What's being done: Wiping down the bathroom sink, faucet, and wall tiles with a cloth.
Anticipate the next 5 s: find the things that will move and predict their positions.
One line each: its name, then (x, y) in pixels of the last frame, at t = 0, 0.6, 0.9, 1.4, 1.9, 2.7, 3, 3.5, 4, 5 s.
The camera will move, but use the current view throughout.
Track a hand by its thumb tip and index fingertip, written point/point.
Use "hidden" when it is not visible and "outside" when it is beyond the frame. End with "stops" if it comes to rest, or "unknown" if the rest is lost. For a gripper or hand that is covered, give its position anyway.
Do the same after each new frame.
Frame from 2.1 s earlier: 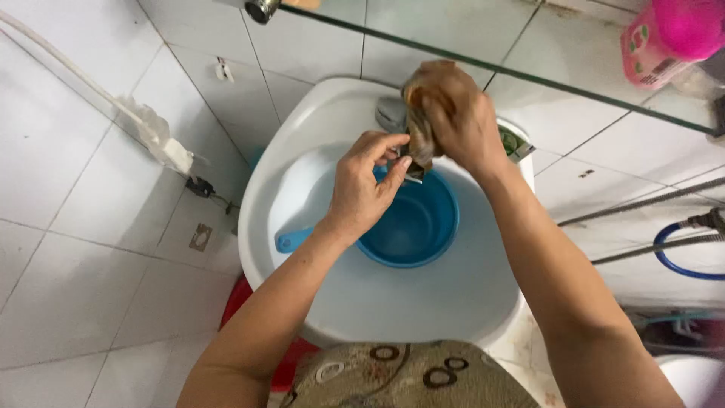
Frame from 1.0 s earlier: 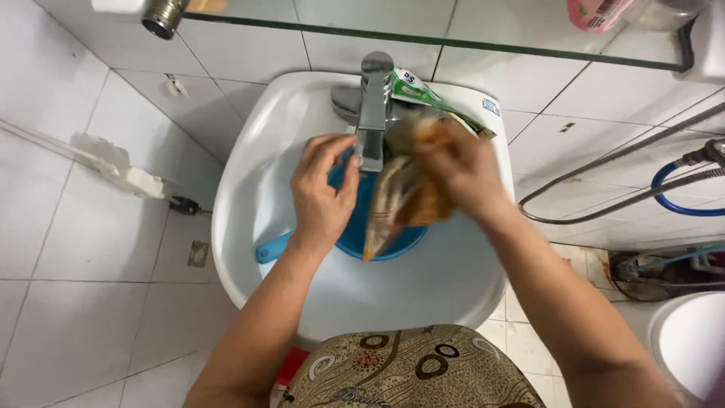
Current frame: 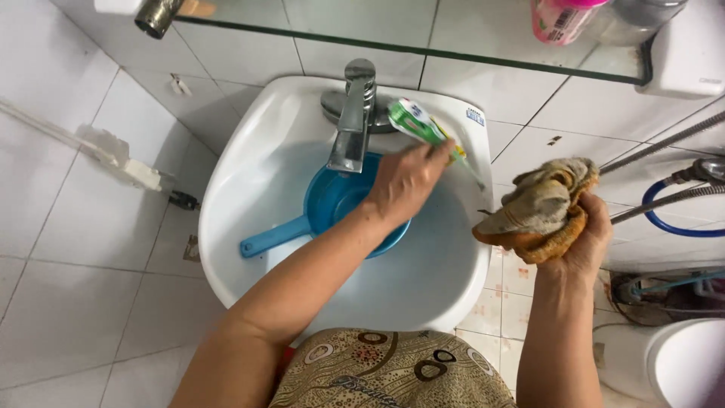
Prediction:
orange-brown cleaning cloth: (540, 211) (500, 168) (482, 169) (485, 174) (490, 176) (490, 176) (491, 179) (444, 115) (433, 112) (418, 140)
green and white toothpaste tube: (431, 134) (424, 173) (433, 163) (457, 157) (459, 158) (457, 157) (451, 166) (287, 197) (278, 193) (283, 197)
yellow sachet: (457, 151) (457, 151) (452, 148) (444, 143) (437, 138) (437, 141) (433, 146) (304, 205) (288, 201) (290, 196)
left hand: (432, 160)/(447, 136) (428, 155)/(402, 133) (432, 148)/(424, 132) (453, 148)/(440, 130) (461, 164)/(432, 125) (466, 159)/(443, 129) (460, 160)/(445, 141) (309, 201)/(296, 176) (288, 193)/(274, 175) (280, 192)/(267, 177)
right hand: (586, 196)/(567, 175) (518, 139)/(518, 128) (493, 143)/(491, 136) (500, 147)/(495, 143) (508, 153)/(500, 148) (512, 152)/(503, 147) (519, 151)/(513, 145) (435, 118)/(430, 90) (421, 127)/(419, 106) (416, 147)/(412, 128)

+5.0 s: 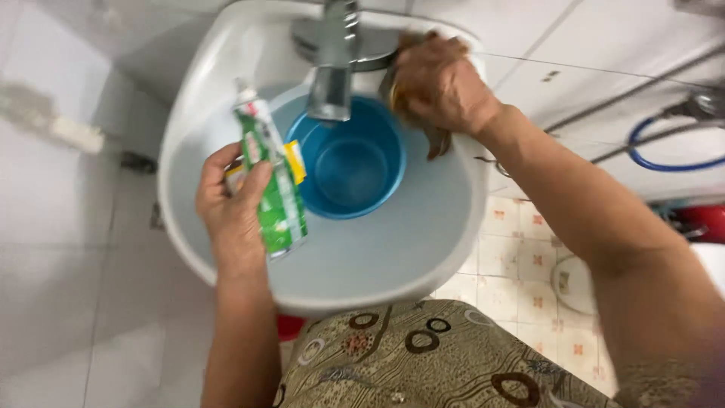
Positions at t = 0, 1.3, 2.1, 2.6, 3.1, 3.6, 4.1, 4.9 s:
orange-brown cleaning cloth: (412, 91) (491, 139) (477, 180) (472, 220) (531, 117) (462, 79) (436, 39) (381, 41)
green and white toothpaste tube: (270, 176) (281, 179) (287, 182) (289, 182) (284, 179) stops
yellow sachet: (270, 170) (289, 164) (293, 172) (295, 175) (292, 168) (290, 168) (283, 172) (278, 171)
left hand: (261, 168)/(240, 150) (275, 168)/(259, 152) (282, 168)/(267, 153) (283, 169)/(267, 150) (278, 173)/(260, 157) (276, 166)/(259, 151) stops
right hand: (411, 99)/(405, 76) (493, 158)/(493, 153) (470, 180)/(467, 185) (469, 202)/(467, 200) (535, 94)/(539, 87) (470, 73)/(472, 55) (414, 48)/(412, 32) (377, 32)/(366, 17)

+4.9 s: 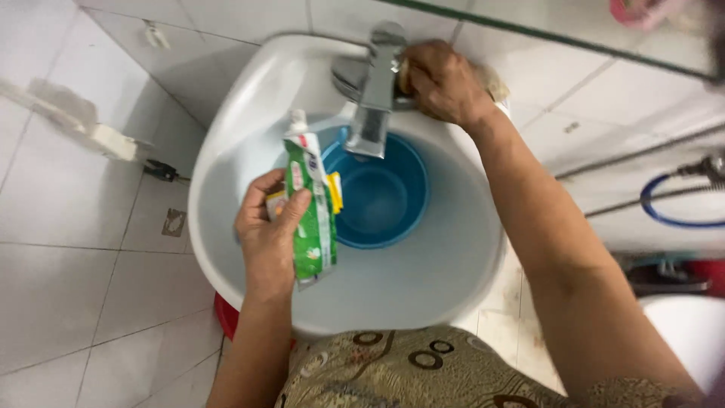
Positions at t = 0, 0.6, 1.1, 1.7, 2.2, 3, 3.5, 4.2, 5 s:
orange-brown cleaning cloth: (417, 79) (461, 117) (468, 97) (451, 92) (416, 67) (422, 75) (420, 82) (419, 74) (418, 62)
yellow sachet: (308, 198) (309, 198) (308, 196) (304, 198) (295, 201) (296, 200) (293, 202) (293, 198) (290, 194)
left hand: (307, 194)/(292, 174) (306, 193)/(290, 175) (303, 189)/(286, 171) (300, 191)/(284, 172) (297, 198)/(284, 180) (297, 192)/(284, 177) (293, 195)/(281, 178) stops
right hand: (414, 71)/(405, 56) (412, 138)/(403, 124) (459, 104)/(458, 93) (449, 95)/(452, 87) (427, 66)/(441, 40) (418, 59)/(412, 51) (424, 71)/(411, 44) (422, 93)/(411, 62) (422, 64)/(416, 49)

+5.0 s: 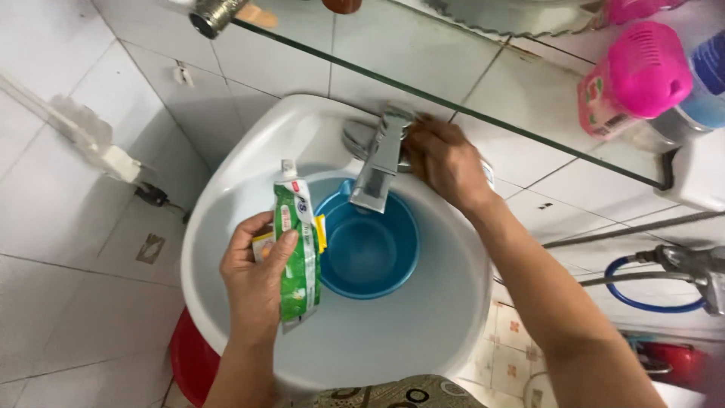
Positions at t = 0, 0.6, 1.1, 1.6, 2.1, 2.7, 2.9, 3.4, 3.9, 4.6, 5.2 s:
orange-brown cleaning cloth: (419, 147) (459, 131) (503, 108) (446, 111) (428, 165) (432, 177) (436, 176) (454, 178) (444, 177) (446, 182) (304, 158)
green and white toothpaste tube: (296, 247) (297, 256) (297, 249) (297, 244) (309, 243) (310, 247) (329, 235) (437, 116) (465, 61) (517, 78) (517, 78)
yellow sachet: (292, 240) (292, 247) (293, 241) (295, 239) (302, 241) (304, 244) (326, 232) (481, 101) (472, 87) (469, 98) (469, 98)
left hand: (296, 238)/(283, 220) (294, 237)/(280, 221) (293, 235)/(279, 218) (297, 233)/(283, 218) (307, 236)/(292, 219) (311, 237)/(297, 218) (330, 224)/(313, 199) (445, 89)/(409, 32) (476, 50)/(461, 48) unknown
right hand: (422, 149)/(419, 137) (485, 120)/(473, 112) (538, 111)/(519, 88) (452, 117)/(457, 104) (434, 160)/(430, 148) (435, 200)/(441, 178) (434, 208)/(441, 181) (433, 205)/(446, 188) (435, 206)/(446, 181) (446, 205)/(452, 181) (449, 211)/(437, 195)

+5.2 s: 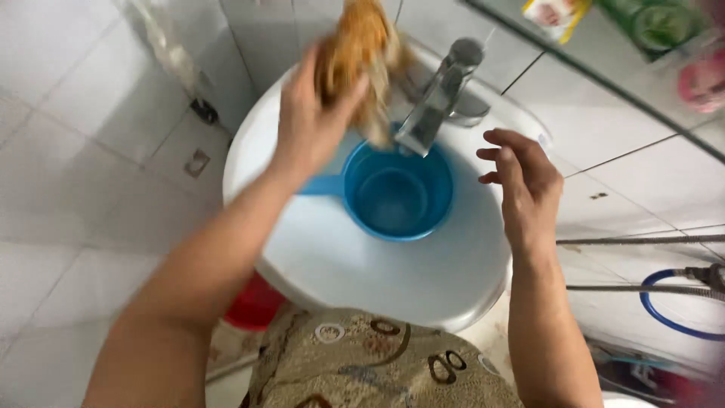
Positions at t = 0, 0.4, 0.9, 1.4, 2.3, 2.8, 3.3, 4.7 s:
orange-brown cleaning cloth: (362, 66) (376, 66) (409, 98) (381, 81) (384, 42) (437, 48) (445, 56) (359, 51)
left hand: (372, 87)/(357, 53) (387, 103)/(393, 98) (416, 147)/(425, 120) (375, 109)/(383, 100) (373, 64)/(383, 43) (419, 85)/(453, 74) (440, 66)/(442, 67) (345, 84)/(362, 70)
right hand: (504, 152)/(493, 137) (482, 148)/(478, 138) (480, 145)/(473, 145) (483, 148)/(476, 147) (475, 152)/(470, 153) (471, 160)/(468, 156) (467, 168)/(463, 162) (468, 161)/(464, 159)

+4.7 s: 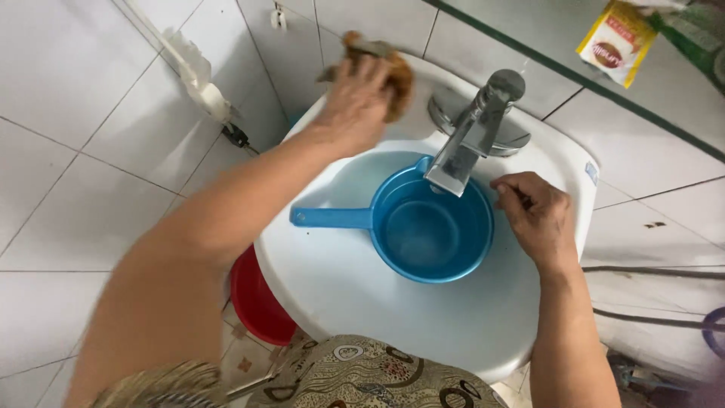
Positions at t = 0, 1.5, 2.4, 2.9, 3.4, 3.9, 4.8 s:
orange-brown cleaning cloth: (379, 74) (428, 115) (302, 156) (326, 104) (254, 222) (264, 168) (264, 207)
left hand: (366, 108)/(383, 92) (408, 138)/(426, 124) (302, 178)/(306, 158) (328, 103)/(329, 79) (264, 232)/(261, 216) (269, 167)/(264, 156) (288, 223)/(266, 201)
right hand: (499, 187)/(495, 185) (498, 190)/(494, 184) (504, 187)/(502, 185) (510, 178)/(505, 180) (512, 161)/(501, 166) (519, 155)/(510, 158) (501, 155)/(490, 158)

